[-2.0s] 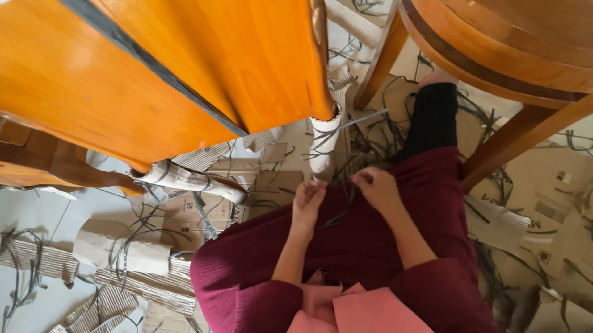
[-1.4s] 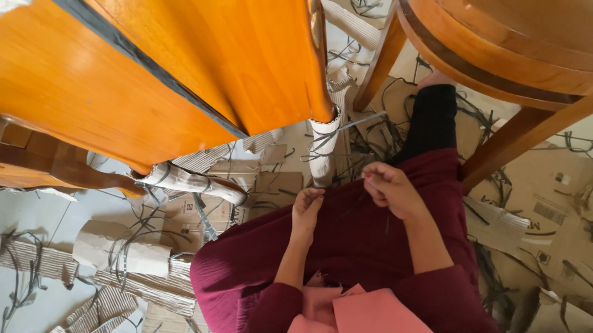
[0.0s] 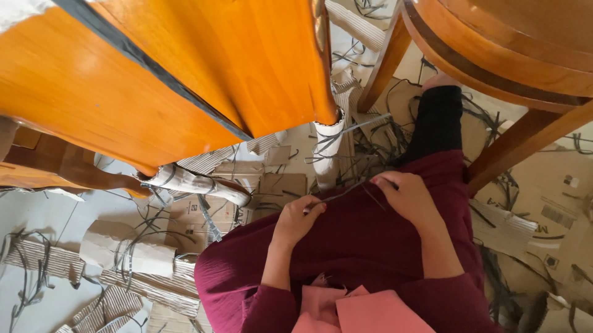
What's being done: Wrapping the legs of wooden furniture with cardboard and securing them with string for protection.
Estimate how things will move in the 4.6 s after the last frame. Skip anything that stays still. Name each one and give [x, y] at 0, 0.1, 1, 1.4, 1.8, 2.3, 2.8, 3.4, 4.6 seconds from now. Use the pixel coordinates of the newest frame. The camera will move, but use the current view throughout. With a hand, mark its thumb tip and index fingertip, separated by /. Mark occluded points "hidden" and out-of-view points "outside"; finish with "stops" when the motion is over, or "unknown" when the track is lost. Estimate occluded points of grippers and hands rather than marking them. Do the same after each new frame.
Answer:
dark grey plastic string: [350, 189] [353, 184] [326, 159] [322, 161] [324, 163] [321, 173] [316, 162] [319, 166] [324, 163]
left hand: [323, 206]/[323, 206] [317, 210]/[318, 205] [300, 174]/[299, 166] [321, 185]/[318, 189] [325, 186]/[332, 183] [323, 178]/[325, 180] [314, 169]/[306, 159] [325, 182]/[329, 181] [294, 183]/[297, 181]
right hand: [375, 176]/[372, 177] [388, 172]/[387, 171] [341, 160]/[341, 158] [337, 170]/[338, 169] [338, 187]/[335, 188] [325, 186]/[327, 176] [334, 178]/[320, 175] [332, 180]/[329, 182] [337, 157]/[339, 159]

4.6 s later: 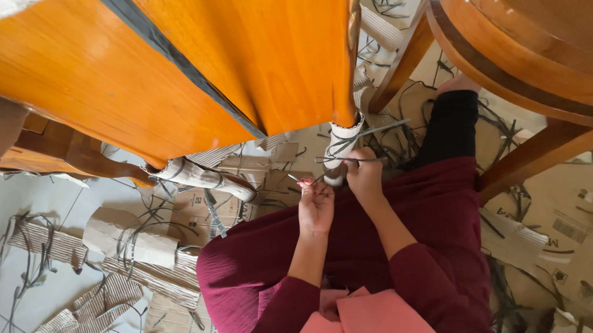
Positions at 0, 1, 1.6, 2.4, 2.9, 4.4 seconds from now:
left hand: [300, 182]/[304, 180] [341, 172]/[335, 169] [332, 171]/[336, 172] [333, 178]/[332, 175] [332, 194]/[332, 186] [285, 173]/[274, 175]
right hand: [345, 157]/[348, 160] [346, 178]/[345, 178] [342, 174]/[335, 166] [344, 168]/[342, 165] [336, 170]/[338, 165] [351, 164]/[351, 162]

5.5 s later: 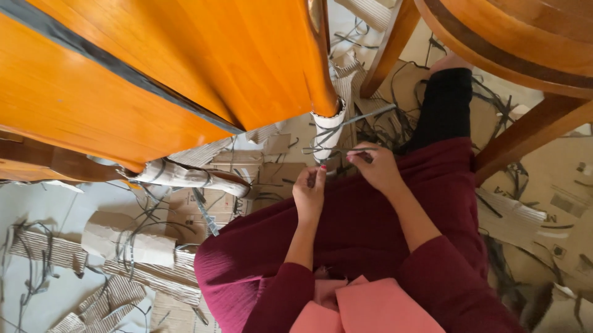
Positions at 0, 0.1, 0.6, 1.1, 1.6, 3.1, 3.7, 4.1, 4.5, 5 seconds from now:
dark grey plastic string: hidden hidden hidden [372, 166] [391, 165] [334, 180] [336, 183] [330, 178] [329, 175] [323, 178]
left hand: [323, 169]/[322, 171] [326, 174]/[325, 174] [348, 216]/[347, 218] [344, 214]/[343, 214] [342, 216]/[343, 218] [333, 190]/[331, 191] [327, 182]/[335, 178] [327, 183]/[331, 181] [324, 180]/[324, 177] [323, 177]/[315, 162]
right hand: [348, 158]/[348, 155] [354, 156]/[353, 155] [359, 176]/[361, 175] [374, 161]/[375, 161] [401, 146]/[401, 151] [344, 178]/[337, 175] [337, 195]/[334, 199] [332, 183]/[327, 179] [333, 179]/[330, 183] [336, 183]/[326, 185]

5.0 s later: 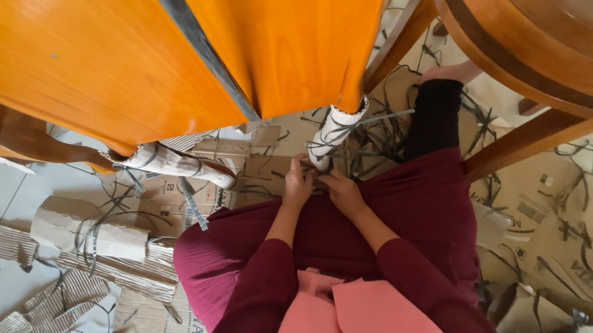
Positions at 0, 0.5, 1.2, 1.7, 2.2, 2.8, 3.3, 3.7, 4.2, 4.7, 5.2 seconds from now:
dark grey plastic string: [315, 172] [315, 169] [317, 178] [317, 172] [316, 162] [327, 168] [328, 170] [327, 171] [327, 175] [325, 170] [325, 168]
left hand: [315, 171]/[309, 156] [310, 169]/[308, 151] [309, 174]/[303, 173] [295, 166]/[303, 167] [295, 160]/[303, 168] [323, 172]/[322, 168] [324, 166]/[324, 167] stops
right hand: [328, 178]/[318, 179] [323, 180]/[320, 186] [328, 181]/[323, 178] [329, 171]/[328, 169] [341, 157]/[343, 162] [335, 167]/[333, 165] [328, 174]/[326, 171] [333, 170]/[331, 172] [325, 179]/[328, 174] [329, 170]/[327, 168] [324, 165]/[324, 162]

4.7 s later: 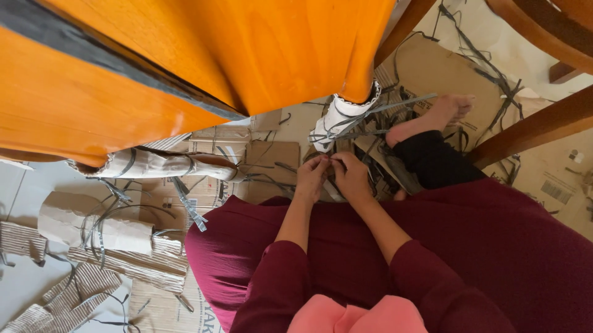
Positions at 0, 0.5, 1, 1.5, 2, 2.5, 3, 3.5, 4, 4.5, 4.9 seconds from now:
dark grey plastic string: [330, 159] [329, 157] [328, 156] [328, 155] [329, 154] [327, 156] [330, 156] [328, 153] [324, 143] hidden hidden
orange wooden cabinet with cardboard-covered top: [189, 65] [189, 65] [189, 65] [189, 65] [189, 65] [189, 65] [189, 65] [189, 65] [189, 65] outside outside
left hand: [328, 158]/[328, 157] [330, 159]/[331, 157] [326, 160]/[328, 158] [324, 158]/[326, 157] [326, 160]/[324, 158] [326, 159]/[326, 158] [320, 159]/[321, 156] [317, 156]/[317, 154] [267, 175]/[264, 169] [223, 157]/[200, 152] [208, 154]/[202, 139]
right hand: [334, 159]/[331, 157] [328, 154]/[328, 152] [328, 159]/[335, 150] [330, 154]/[336, 147] [330, 158]/[336, 147] [330, 155]/[333, 162] [336, 156]/[336, 155] [341, 147]/[337, 144] [322, 144]/[346, 104] [314, 124]/[327, 122] [319, 148]/[321, 161]

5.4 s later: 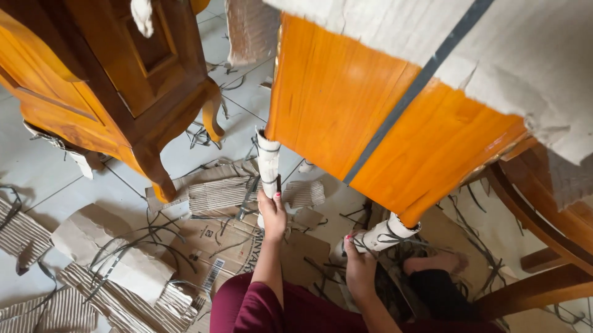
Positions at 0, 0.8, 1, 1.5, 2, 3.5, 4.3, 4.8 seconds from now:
orange wooden cabinet with cardboard-covered top: [394, 106] [350, 88] [360, 93] [318, 99] [336, 111] [334, 126] stops
long folded cardboard strip: [375, 222] [375, 222] [375, 222] [375, 222] [375, 222] [379, 252] [415, 239] [477, 251]
left hand: [274, 193]/[270, 188] [325, 251]/[309, 224] [351, 268]/[319, 242] [335, 239]/[324, 227] [312, 248]/[304, 236] [365, 312]/[365, 296] [428, 281]/[411, 254] [398, 290]/[409, 272]
right hand: [349, 237]/[349, 233] [309, 250]/[312, 236] [364, 226]/[365, 216] [392, 160]/[397, 160] [401, 197]/[411, 192] [373, 292]/[378, 296] [418, 294]/[419, 277] [468, 271]/[492, 254]

